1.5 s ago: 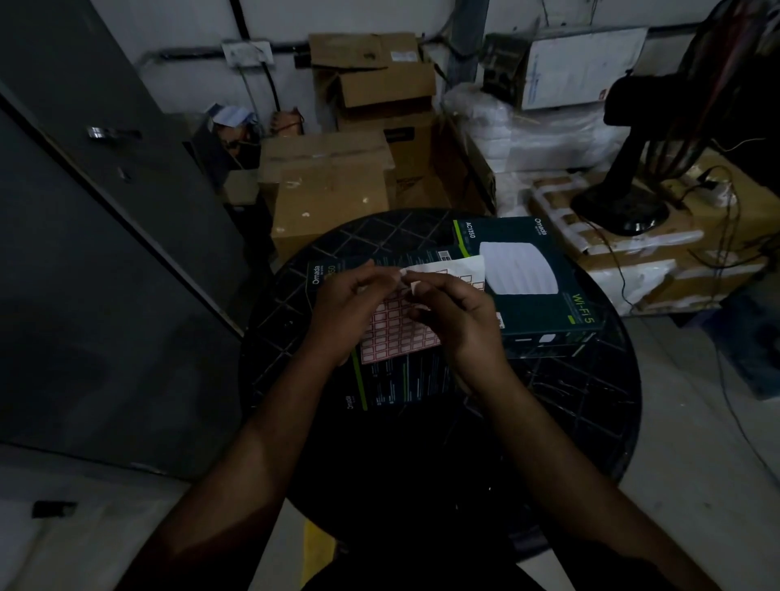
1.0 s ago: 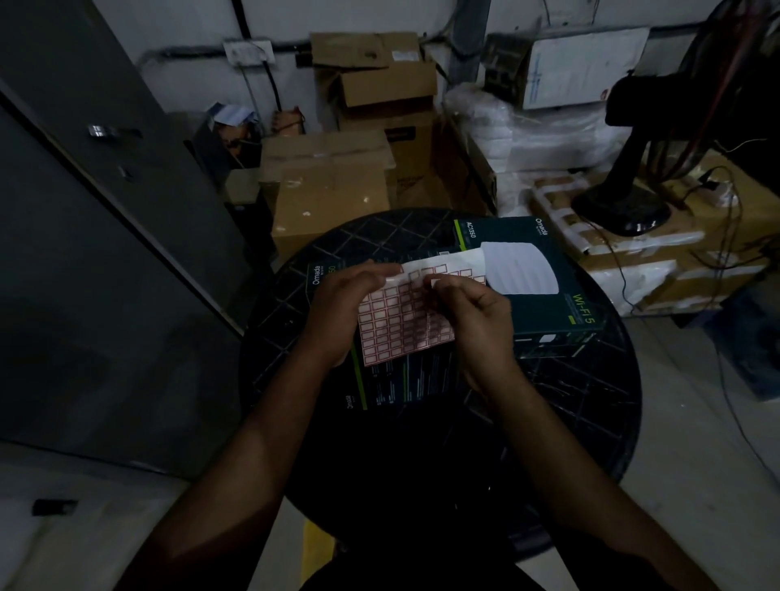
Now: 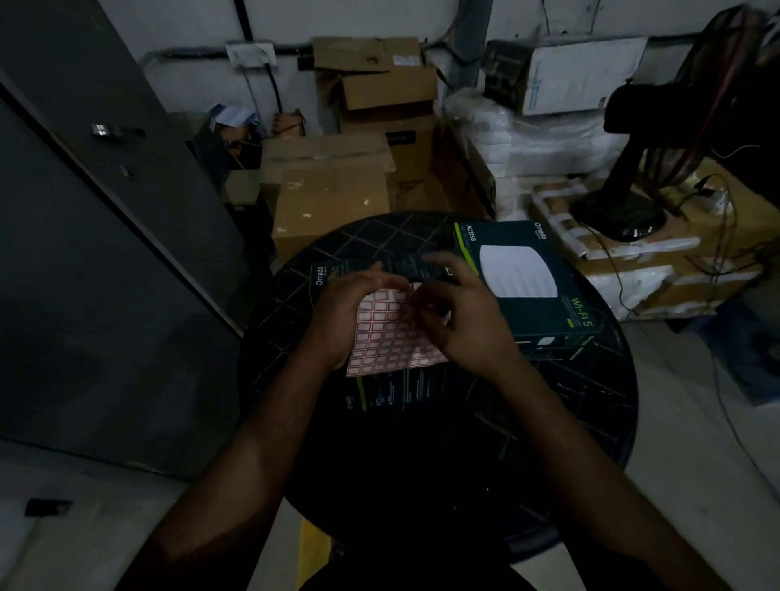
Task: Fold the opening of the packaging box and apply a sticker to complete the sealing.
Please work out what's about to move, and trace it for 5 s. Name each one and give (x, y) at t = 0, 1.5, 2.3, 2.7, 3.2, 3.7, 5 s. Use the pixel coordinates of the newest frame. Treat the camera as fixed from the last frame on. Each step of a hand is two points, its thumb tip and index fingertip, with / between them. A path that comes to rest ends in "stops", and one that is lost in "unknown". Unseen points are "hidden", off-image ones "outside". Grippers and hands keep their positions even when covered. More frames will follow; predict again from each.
green Omada packaging box: (392, 353) (391, 347) (391, 340) (393, 338) (391, 336) stops
sheet of red-bordered stickers: (402, 327) (482, 436) stops
left hand: (382, 279)/(409, 284) (384, 304)/(385, 295) (383, 294)/(385, 288) (386, 300)/(386, 298) (387, 292)/(386, 293) stops
right hand: (418, 308)/(414, 302) (420, 297)/(415, 286) (414, 284)/(406, 273) (407, 283)/(415, 284) (414, 281)/(408, 282) (410, 278)/(410, 282) (404, 288)/(406, 285)

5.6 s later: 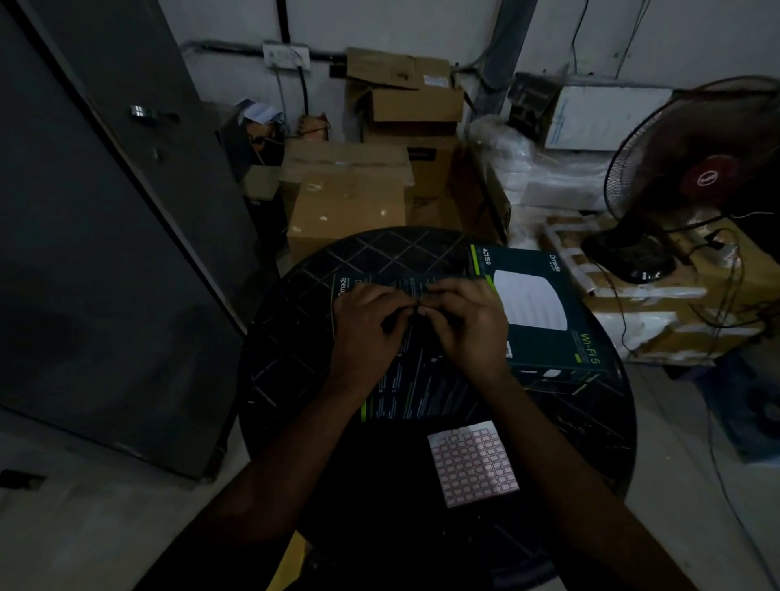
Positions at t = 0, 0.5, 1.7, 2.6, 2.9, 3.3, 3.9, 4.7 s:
green Omada packaging box: (414, 349) (420, 349) (424, 338) (402, 319) (447, 337) (427, 343) (416, 359) (424, 351)
left hand: (410, 309)/(413, 301) (395, 317)/(391, 303) (393, 338)/(401, 273) (367, 332)/(383, 273) (422, 351)/(420, 249) (390, 340)/(381, 278) (399, 334)/(405, 314) (359, 322)/(375, 316)
right hand: (423, 307)/(425, 301) (458, 318)/(462, 305) (411, 340)/(413, 263) (467, 329)/(467, 260) (426, 329)/(440, 260) (459, 343)/(448, 280) (413, 335)/(407, 316) (509, 322)/(512, 313)

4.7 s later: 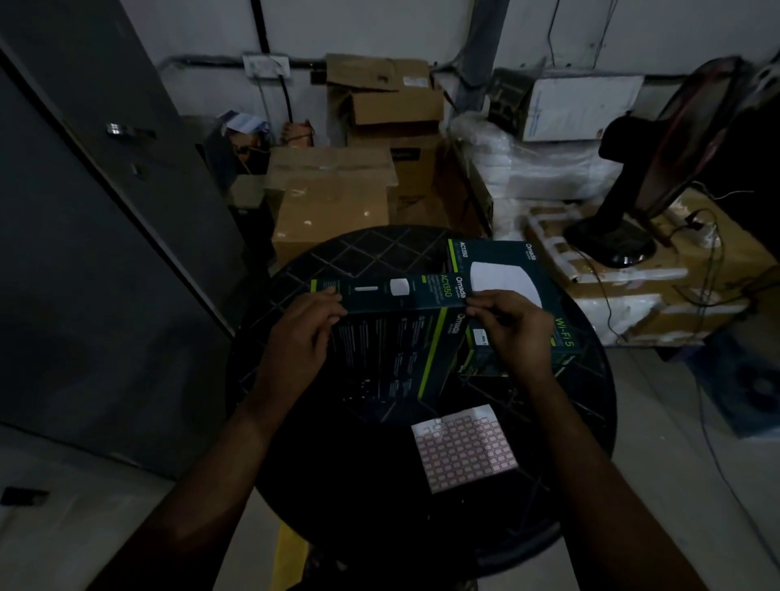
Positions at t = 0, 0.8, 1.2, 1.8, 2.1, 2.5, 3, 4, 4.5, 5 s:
green Omada packaging box: (390, 341) (394, 337) (396, 340) (395, 322) (390, 318) (387, 319) (384, 317) stops
sheet of red-bordered stickers: (464, 447) (460, 448) (457, 453) (426, 396) (421, 367) (407, 340) (399, 334) (402, 332) (403, 323) (399, 332)
left hand: (326, 317)/(341, 310) (394, 364)/(389, 299) (396, 371)/(390, 302) (395, 337)/(396, 329) (384, 328)/(390, 330) (382, 316)/(394, 295) (380, 307)/(397, 292) (382, 310)/(392, 298) (374, 307)/(383, 284) (377, 304)/(386, 282)
right hand: (472, 309)/(474, 300) (450, 451)/(451, 407) (449, 445)/(454, 408) (427, 376)/(432, 368) (423, 343)/(426, 328) (392, 330)/(407, 319) (391, 315)/(398, 313) (391, 322)/(398, 304) (398, 310)/(398, 304) (420, 322)/(416, 321)

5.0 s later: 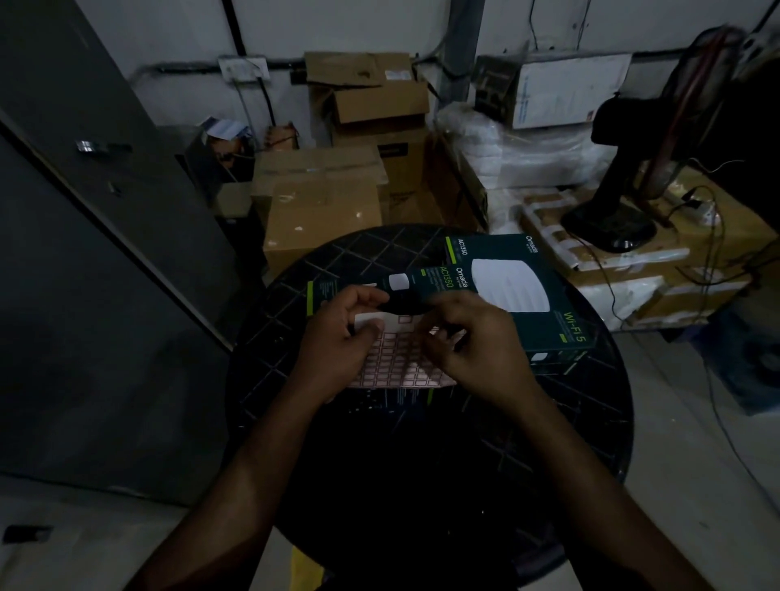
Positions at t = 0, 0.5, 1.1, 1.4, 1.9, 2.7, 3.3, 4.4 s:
green Omada packaging box: (390, 329) (393, 336) (395, 339) (391, 342) (392, 347) stops
sheet of red-bordered stickers: (407, 351) (450, 446) (453, 435) stops
small seal sticker: (435, 330) hidden hidden hidden hidden (401, 318) (401, 312) (401, 320)
left hand: (380, 319)/(388, 295) (393, 365)/(380, 289) (366, 323)/(380, 298) (365, 328)/(378, 309) (361, 334)/(381, 313) (368, 337)/(382, 318) (366, 331)/(381, 312) (315, 339)/(313, 319)
right hand: (428, 337)/(424, 335) (434, 405)/(440, 402) (429, 338)/(422, 339) (405, 309)/(402, 299) (405, 314)/(404, 309) (411, 312)/(402, 310) (412, 325)/(409, 306) (462, 326)/(468, 313)

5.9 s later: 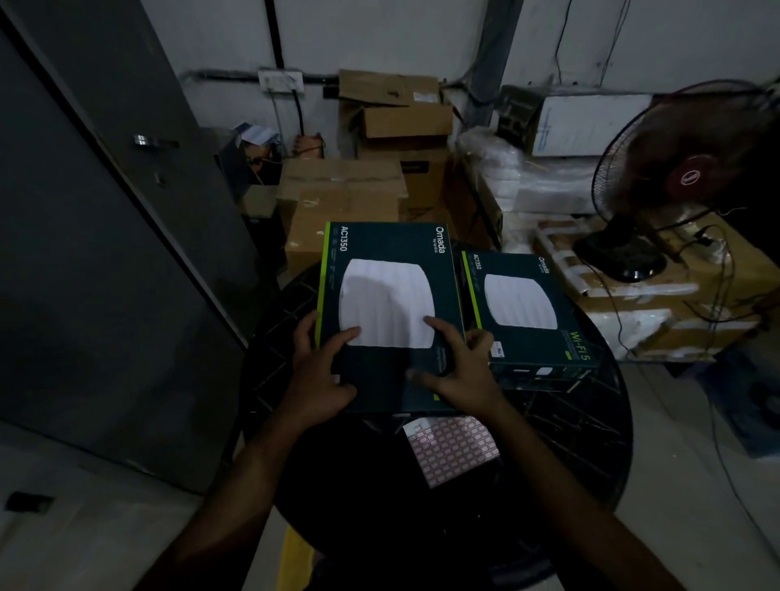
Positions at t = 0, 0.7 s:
green Omada packaging box: (388, 317) (470, 286)
left hand: (349, 389)/(361, 333) (474, 358)/(453, 302)
right hand: (411, 373)/(428, 320) (482, 343)/(492, 293)

